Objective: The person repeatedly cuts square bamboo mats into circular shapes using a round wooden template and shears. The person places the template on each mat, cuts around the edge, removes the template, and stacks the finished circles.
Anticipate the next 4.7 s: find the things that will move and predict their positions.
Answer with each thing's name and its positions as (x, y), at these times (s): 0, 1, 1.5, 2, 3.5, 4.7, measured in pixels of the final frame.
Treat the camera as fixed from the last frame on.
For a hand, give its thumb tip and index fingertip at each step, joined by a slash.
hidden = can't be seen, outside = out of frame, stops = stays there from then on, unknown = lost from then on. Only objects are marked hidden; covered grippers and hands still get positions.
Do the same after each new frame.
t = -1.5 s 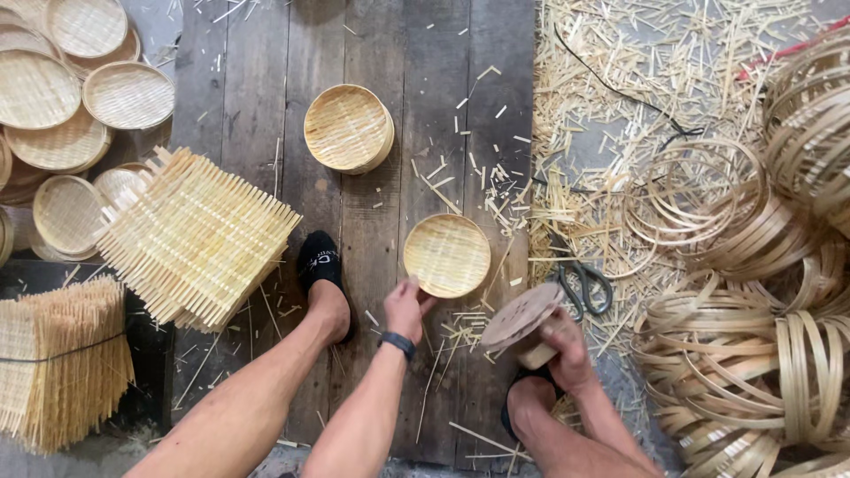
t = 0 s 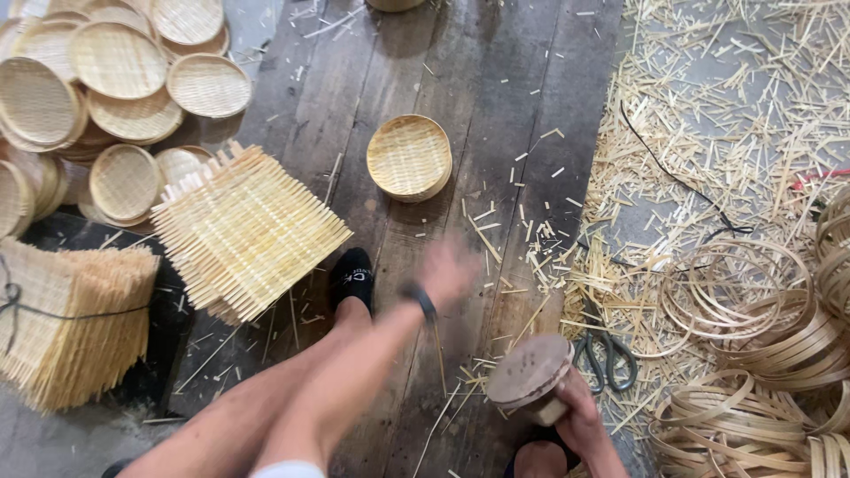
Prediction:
round wooden template: (530, 373) (501, 317) hidden hidden hidden hidden
woven bamboo mat: (252, 228) (323, 191) (507, 326) (484, 322) (493, 347) (493, 347)
thin bamboo hoop: hidden hidden hidden hidden (539, 453) (500, 327)
left hand: (470, 265)/(455, 245) (338, 252)/(334, 229) (470, 328)/(448, 295) (442, 312)/(419, 288) (504, 314)/(496, 366) (458, 278)/(456, 287)
right hand: (562, 386)/(547, 355) (565, 349)/(548, 351) (542, 345)/(545, 336) (627, 342)/(634, 334) (522, 367)/(523, 357) (553, 329)/(553, 315)

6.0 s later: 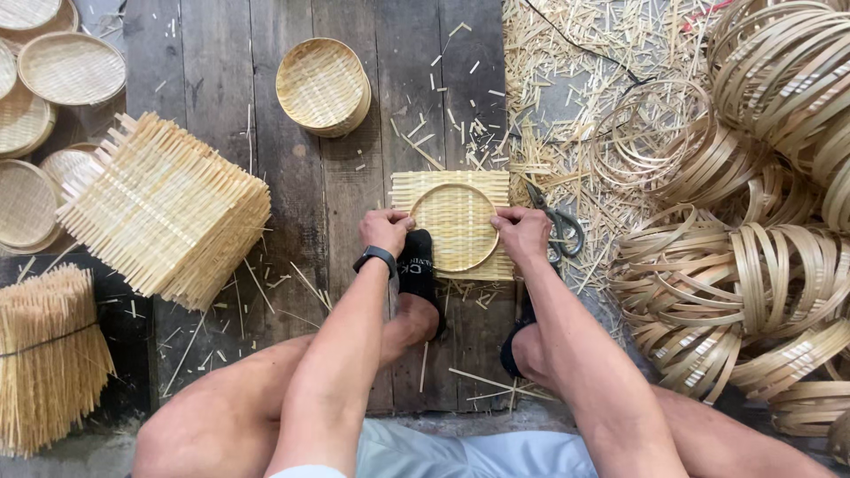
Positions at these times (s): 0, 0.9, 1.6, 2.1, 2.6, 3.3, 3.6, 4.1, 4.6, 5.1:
round wooden template: hidden hidden hidden hidden hidden (440, 226) (445, 221) (453, 232) (460, 230) (469, 238)
woven bamboo mat: (453, 226) (460, 207) (462, 211) (454, 229) (457, 231) (450, 222) (453, 212) (459, 222) (463, 223) (469, 230)
thin bamboo hoop: (454, 227) (464, 235) (467, 238) (456, 247) (455, 243) (442, 226) (444, 222) (451, 231) (459, 230) (465, 237)
large metal shears: (554, 223) (554, 223) (554, 223) (554, 223) (554, 223) (540, 222) (543, 233) (561, 235) (538, 251) (528, 233)
left hand: (412, 218)/(406, 213) (453, 189)/(454, 183) (451, 196)/(451, 191) (448, 189)/(449, 190) (451, 194)/(446, 190) (451, 257)/(432, 225) (474, 241)/(443, 188) (480, 259)/(442, 202) (475, 249)/(454, 201) (469, 264)/(475, 211)
right hand: (495, 218)/(501, 210) (433, 282)/(435, 227) (435, 274)/(432, 235) (454, 202)/(457, 190) (476, 175)/(474, 180) (537, 244)/(558, 223) (547, 260)/(557, 245) (524, 255)/(522, 255) (532, 261)/(554, 254) (534, 251)/(560, 241)

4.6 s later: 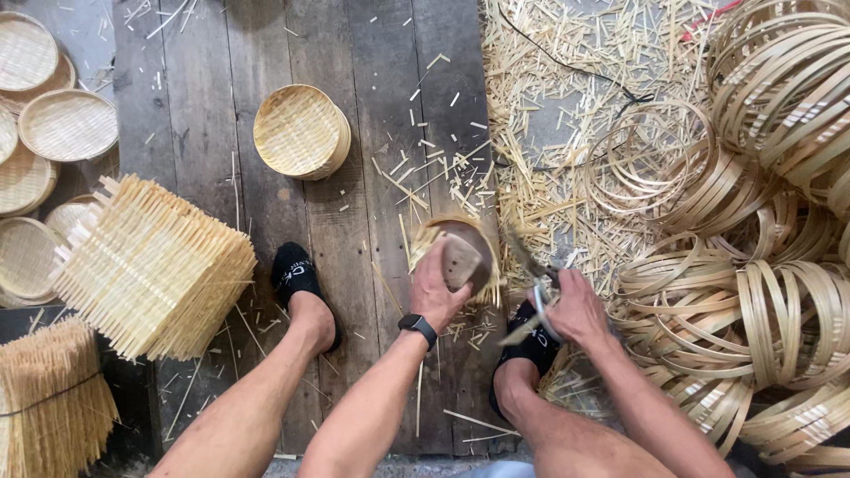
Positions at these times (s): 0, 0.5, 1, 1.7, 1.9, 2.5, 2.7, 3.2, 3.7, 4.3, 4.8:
round wooden template: (457, 260) (466, 268) (457, 269) (460, 272) (453, 264) (432, 258) (432, 258) (437, 249) (451, 259) (453, 262) (458, 269)
woven bamboo mat: (456, 259) (462, 264) (454, 266) (458, 268) (449, 261) (432, 256) (432, 256) (436, 246) (448, 256) (449, 262) (452, 268)
thin bamboo hoop: (456, 260) (462, 267) (454, 269) (458, 271) (449, 264) (435, 259) (435, 259) (435, 250) (448, 260) (449, 264) (452, 269)
large metal shears: (538, 281) (528, 260) (516, 255) (518, 254) (527, 259) (519, 258) stops
left hand: (470, 285)/(444, 237) (464, 300)/(467, 245) (444, 288)/(474, 245) (466, 303)/(478, 245) (427, 302)/(425, 244) (336, 324)/(302, 294) (337, 321)/(302, 295) (459, 276)/(435, 223) (468, 286)/(464, 244) (464, 294)/(468, 252) (473, 301)/(456, 238)
right hand: (532, 293)/(555, 284) (536, 278)/(563, 268) (535, 270)/(552, 261) (533, 270)/(555, 254) (544, 267)/(555, 263) (544, 275)/(550, 267) (522, 280)/(549, 264) (525, 277)/(548, 263) (523, 272)/(547, 258) (531, 264)/(546, 260) (535, 272)/(548, 265)

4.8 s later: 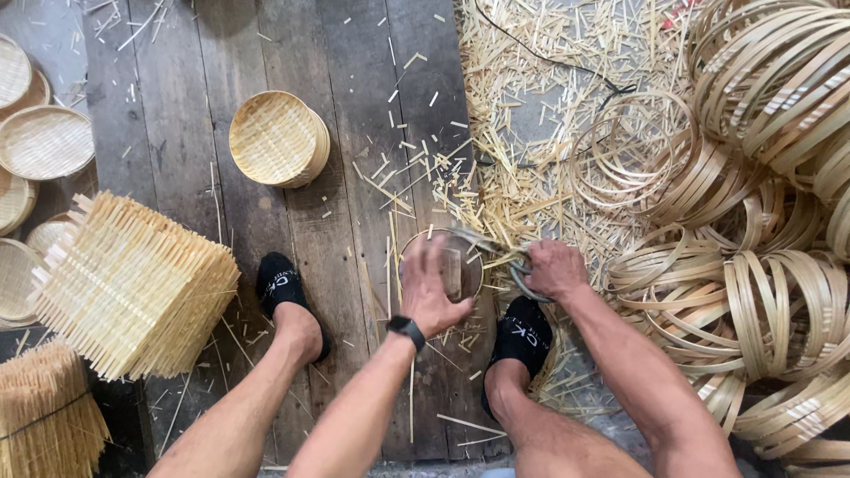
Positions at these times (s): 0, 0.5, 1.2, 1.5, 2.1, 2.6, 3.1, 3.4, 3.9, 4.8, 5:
round wooden template: (448, 270) (448, 273) (462, 285) (458, 280) (457, 265) (457, 276) (474, 270) (511, 281) (506, 287) (518, 287) (507, 282)
woven bamboo mat: (442, 268) (445, 273) (463, 284) (459, 280) (458, 269) (444, 267) (458, 252) (413, 256) (414, 260) (273, 124) (271, 127)
thin bamboo hoop: (442, 270) (445, 273) (463, 284) (459, 280) (458, 269) (444, 267) (458, 252) (413, 256) (414, 260) (274, 124) (270, 123)
large metal shears: (507, 259) (520, 248) (544, 230) stops
left hand: (462, 301)/(441, 238) (456, 293)/(435, 241) (447, 242)/(442, 237) (425, 265)/(411, 257) (432, 288)/(433, 283) (421, 295)/(420, 281) (439, 250)/(439, 238) (384, 223)/(375, 219) (407, 304)/(418, 289) (310, 158)/(314, 157) (340, 171)/(316, 149)
right hand: (525, 268)/(539, 261) (534, 263)/(547, 266) (490, 259)/(494, 257) (494, 283)/(497, 281) (492, 285)/(489, 284) (493, 282)/(499, 268) (466, 289)/(481, 257) (539, 282)/(507, 271) (531, 290)/(505, 282) (546, 286)/(523, 280) (531, 281)/(505, 272)

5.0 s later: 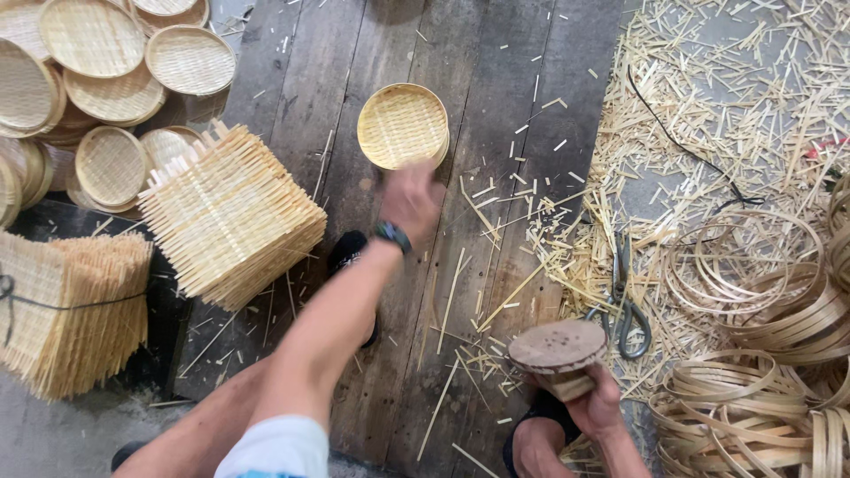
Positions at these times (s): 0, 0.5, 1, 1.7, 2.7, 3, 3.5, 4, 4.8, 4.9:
round wooden template: (559, 351) (502, 294) (503, 290) hidden hidden hidden hidden hidden hidden hidden
woven bamboo mat: (231, 208) (231, 208) (229, 197) (497, 305) (487, 314) (505, 318) stops
thin bamboo hoop: hidden hidden hidden hidden (707, 280) (752, 286) (668, 376) (557, 473) (522, 343) (517, 344)
left hand: (446, 191)/(432, 163) (457, 277)/(438, 238) (251, 213)/(243, 207) (487, 337)/(476, 304) (453, 312)/(418, 274) (499, 309)/(472, 263) (617, 369)/(637, 346) (528, 296)/(523, 364) (478, 269)/(483, 291) (486, 275)/(476, 295)
right hand: (589, 361)/(561, 341) (549, 310)/(539, 309) (551, 327)/(539, 326) (539, 322)/(542, 316) (691, 323)/(684, 326) (714, 316)/(720, 305) (667, 419)/(705, 379) (533, 384)/(529, 359) (599, 311)/(576, 327) (584, 304)/(581, 338)

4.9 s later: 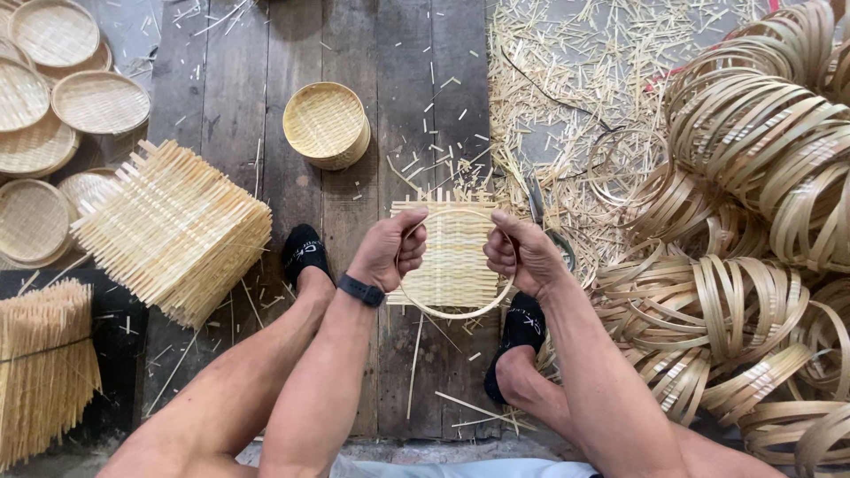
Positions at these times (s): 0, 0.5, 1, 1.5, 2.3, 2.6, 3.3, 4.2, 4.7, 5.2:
woven bamboo mat: (445, 252) (445, 252) (445, 252) (445, 252) (445, 252) (451, 240) (447, 257) (445, 270) stops
thin bamboo hoop: (457, 263) (445, 245) (442, 262) (440, 259) (442, 264) (447, 262) (447, 266) (444, 276) (444, 271) (444, 268)
left hand: (418, 213)/(413, 231) (398, 221)/(399, 227) (401, 254)/(399, 248) (404, 251)/(398, 244) (403, 250)/(400, 244) (430, 232)/(429, 220) (442, 224)/(438, 226) (441, 228)/(434, 233) (408, 234)/(404, 249) (419, 237)/(401, 235)
right hand: (499, 215)/(504, 242) (487, 240)/(493, 235) (481, 255)/(486, 250) (478, 254)/(484, 249) (480, 255)/(486, 251) (428, 309)/(436, 237) (453, 235)/(454, 219) (453, 224)/(455, 247) (418, 222)/(432, 229) (451, 189)/(458, 198)

